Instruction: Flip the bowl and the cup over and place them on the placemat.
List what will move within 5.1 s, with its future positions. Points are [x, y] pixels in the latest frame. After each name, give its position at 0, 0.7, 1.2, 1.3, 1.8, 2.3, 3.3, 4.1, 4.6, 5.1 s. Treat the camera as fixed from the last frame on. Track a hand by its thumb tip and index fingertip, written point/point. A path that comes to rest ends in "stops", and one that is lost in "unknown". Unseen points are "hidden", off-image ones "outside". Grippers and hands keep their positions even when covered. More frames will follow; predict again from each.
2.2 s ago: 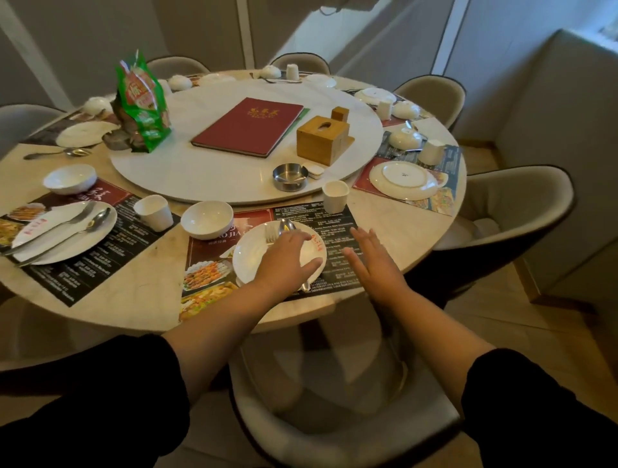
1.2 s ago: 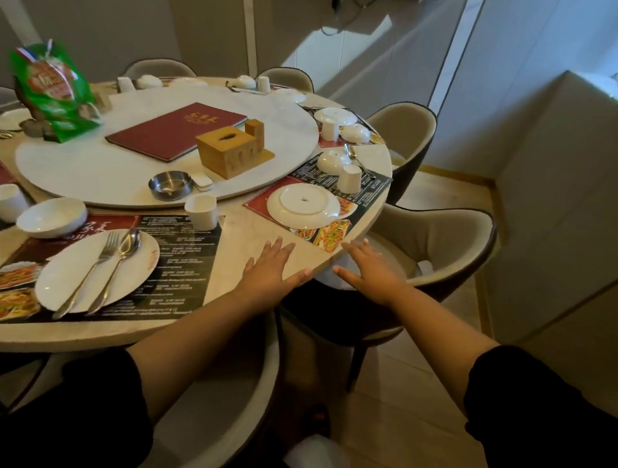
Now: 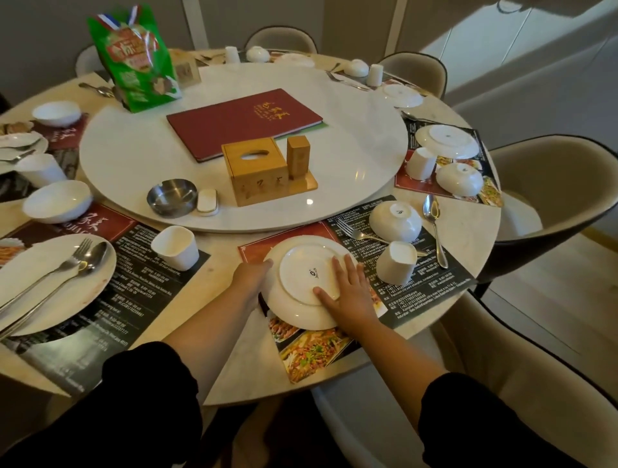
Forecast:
white plate with red logo: [309, 281] [309, 256] [306, 291] [305, 293] [305, 302] stops
small white bowl: [395, 221] [395, 221] [395, 221] [395, 221] [395, 221] [395, 221] [395, 221] [400, 203] [399, 213] [400, 212]
left hand: [273, 260]/[264, 264] [262, 222]/[270, 236] [265, 245]/[265, 254] [265, 247]/[265, 259] [283, 264]/[259, 256] [353, 266]/[337, 239] [368, 194]/[364, 200] [385, 156]/[404, 174] [392, 169]/[393, 199] [384, 184]/[377, 193]
right hand: [316, 287]/[336, 254] [340, 268]/[335, 241] [352, 250]/[344, 250] [351, 253]/[337, 252] [338, 257]/[344, 244] [396, 269]/[395, 248] [407, 227]/[432, 207] [409, 185]/[398, 201] [420, 185]/[425, 205] [419, 212]/[417, 216]

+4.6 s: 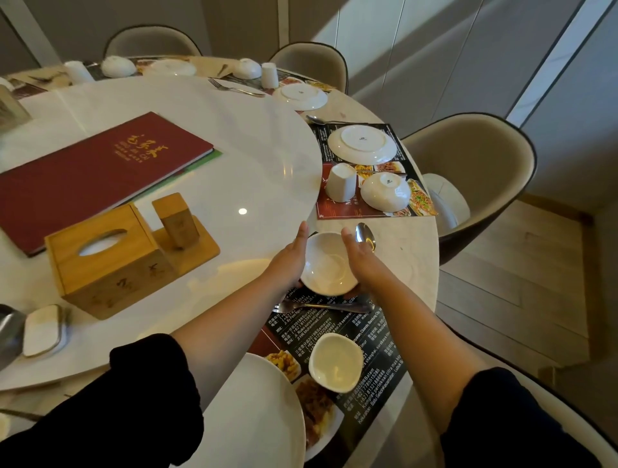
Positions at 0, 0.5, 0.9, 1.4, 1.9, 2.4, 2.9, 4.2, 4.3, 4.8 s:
white plate with red logo: [243, 420] [243, 420] [243, 420] [243, 420] [239, 421] [270, 399] [272, 413] [273, 405] [277, 402] [280, 401]
small white cup: [336, 362] [336, 362] [336, 362] [333, 361] [358, 348] [374, 344] stops
small white bowl: [329, 263] [329, 261] [330, 263] [330, 263] [330, 263] [330, 263] [329, 262] [139, 419] [141, 415] [141, 409]
left hand: [305, 218]/[318, 246] [301, 242]/[296, 245] [286, 312]/[282, 295] [185, 421]/[154, 390] outside [204, 428]/[180, 412] [195, 370]/[173, 355] [104, 457]/[89, 425] [107, 452]/[90, 423] [104, 442]/[88, 415]
right hand: [345, 227]/[357, 240] [352, 258]/[350, 258] [362, 281]/[361, 273] [313, 392]/[328, 322] [336, 367]/[358, 314] [369, 293]/[386, 273] [352, 276]/[362, 268] outside/[256, 419] outside/[258, 417] outside/[262, 415]

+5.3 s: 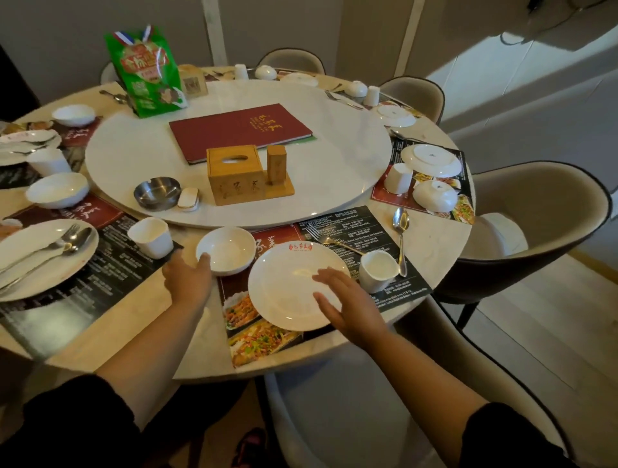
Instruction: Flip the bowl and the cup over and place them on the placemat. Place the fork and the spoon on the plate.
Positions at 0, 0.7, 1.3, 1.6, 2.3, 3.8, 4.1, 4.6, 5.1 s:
white plate with red logo: [298, 286] [298, 286] [298, 286] [298, 286] [308, 284] [323, 273] stops
small white cup: [378, 271] [373, 268] [364, 208] stops
metal fork: [340, 244] [340, 244] [340, 244] [340, 244] [352, 225] [312, 275] stops
left hand: [203, 251]/[178, 251] [279, 293]/[258, 274] [322, 255]/[304, 236] [274, 273]/[254, 262] [267, 307]/[257, 291] [227, 254]/[193, 260] [326, 241]/[313, 224] [404, 241]/[394, 242] [397, 251]/[395, 249]
right hand: [315, 293]/[311, 274] [361, 273]/[376, 246] [352, 208]/[370, 190] [351, 202]/[368, 181] [359, 232]/[356, 234] [311, 267]/[316, 271] [407, 236]/[403, 234] [423, 248]/[429, 231] [424, 248]/[429, 234]

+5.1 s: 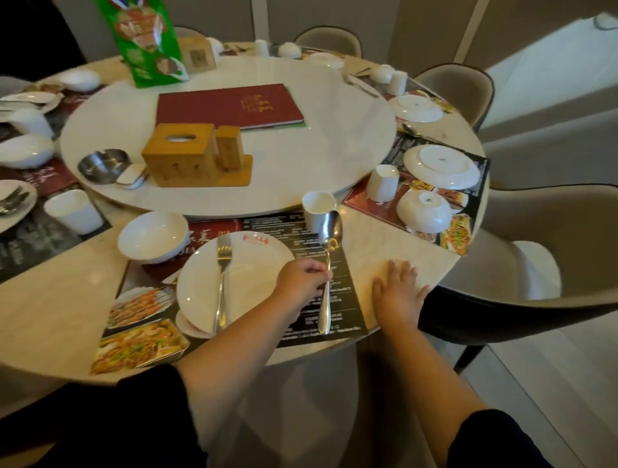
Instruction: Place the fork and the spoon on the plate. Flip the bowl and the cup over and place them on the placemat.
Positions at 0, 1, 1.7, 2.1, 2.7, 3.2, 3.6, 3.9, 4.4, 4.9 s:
metal spoon: [327, 270] [250, 279] stops
small white bowl: [424, 210] [424, 210] [424, 210] [424, 210] [424, 210] [430, 210] [420, 211] [430, 190] [428, 216] [431, 215]
left hand: [330, 273]/[331, 271] [258, 280]/[249, 280] [298, 395]/[293, 339] [430, 382]/[412, 321] [503, 257]/[469, 231] [437, 184]/[418, 185] [416, 186]/[422, 183] [409, 178]/[408, 177] [404, 210]/[397, 210] [393, 214]/[365, 203]
right hand: [379, 274]/[395, 257] [280, 280]/[295, 254] [323, 382]/[341, 335] [444, 376]/[455, 325] [528, 261]/[523, 214] [447, 225]/[433, 177] [434, 229]/[407, 186] [434, 159]/[421, 176] [422, 181]/[407, 202] [388, 189]/[366, 165]

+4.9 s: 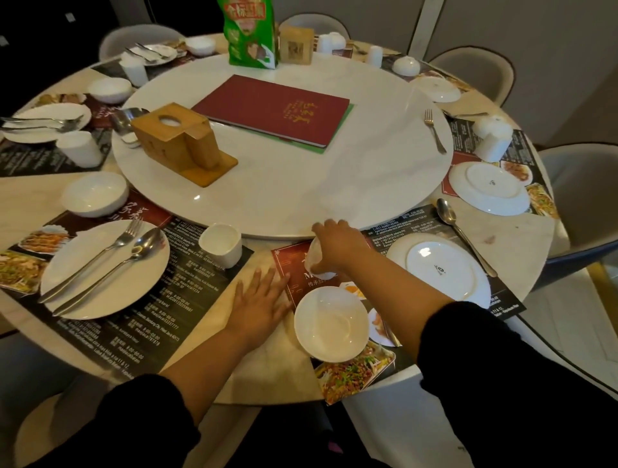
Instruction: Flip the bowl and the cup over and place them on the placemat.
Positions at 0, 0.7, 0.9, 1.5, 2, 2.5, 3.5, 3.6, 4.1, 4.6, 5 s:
white plate with red logo: [439, 273] [439, 273] [439, 273] [439, 273] [436, 278] [439, 260] [435, 281] stops
metal fork: [368, 270] [368, 270] [368, 270] [368, 270] [368, 270] [368, 270] [368, 270] [368, 270] [374, 299] [385, 266] [429, 286]
left hand: [296, 297]/[286, 266] [286, 301]/[284, 268] [278, 294]/[275, 266] [424, 216]/[414, 198] [399, 241]/[395, 248] [412, 227]/[401, 225] [420, 227]/[403, 246] [411, 238]/[399, 253] [378, 278]/[370, 276] [394, 244]/[385, 254] [440, 273]/[430, 277]
right hand: [315, 266]/[314, 226] [307, 262]/[324, 229] [301, 272]/[319, 236] [440, 255]/[454, 243] [444, 283]/[451, 254] [464, 293]/[466, 253] [488, 265]/[484, 264] [485, 265]/[478, 268] [490, 258]/[489, 254] [468, 241]/[467, 241] [490, 244]/[484, 242]

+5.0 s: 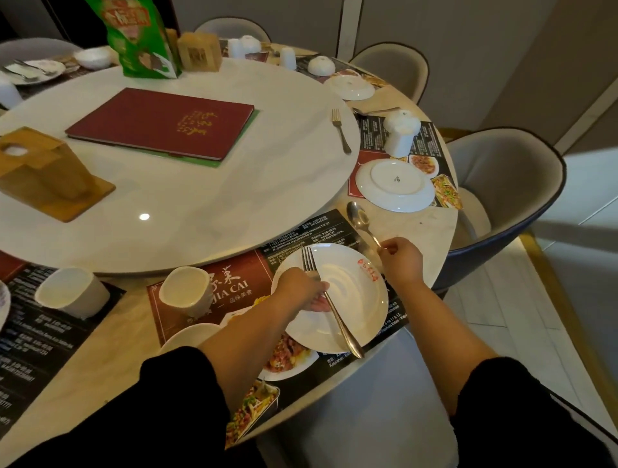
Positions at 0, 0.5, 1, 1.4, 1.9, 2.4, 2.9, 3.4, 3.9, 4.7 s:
small white bowl: [190, 342] [190, 342] [190, 342] [190, 342] [190, 342] [190, 342] [196, 371] [192, 305] [191, 308] [184, 301]
small white cup: [186, 291] [186, 291] [186, 291] [186, 291] [186, 291] [186, 291] [197, 274] [284, 230] [339, 215] [339, 218]
white plate with red logo: [330, 297] [330, 297] [330, 297] [328, 299] [310, 309] stops
metal fork: [328, 300] [326, 301] [314, 307] stops
metal spoon: [375, 238] [353, 285] [340, 297] stops
left hand: [329, 288]/[324, 291] [327, 293]/[325, 299] [303, 259]/[293, 271] [280, 267]/[280, 277] [270, 270]/[266, 271] [170, 309]/[160, 314] [172, 352]/[182, 340] [161, 301]/[167, 291] [216, 265]/[210, 243] [270, 284]/[264, 277]
right hand: [385, 247]/[381, 245] [367, 292]/[360, 286] [365, 281]/[368, 274] [380, 278]/[377, 271] [363, 290]/[357, 285] [218, 284]/[229, 247] [175, 292]/[197, 252] [262, 238]/[292, 211] [323, 213]/[350, 198] [355, 259]/[347, 274]

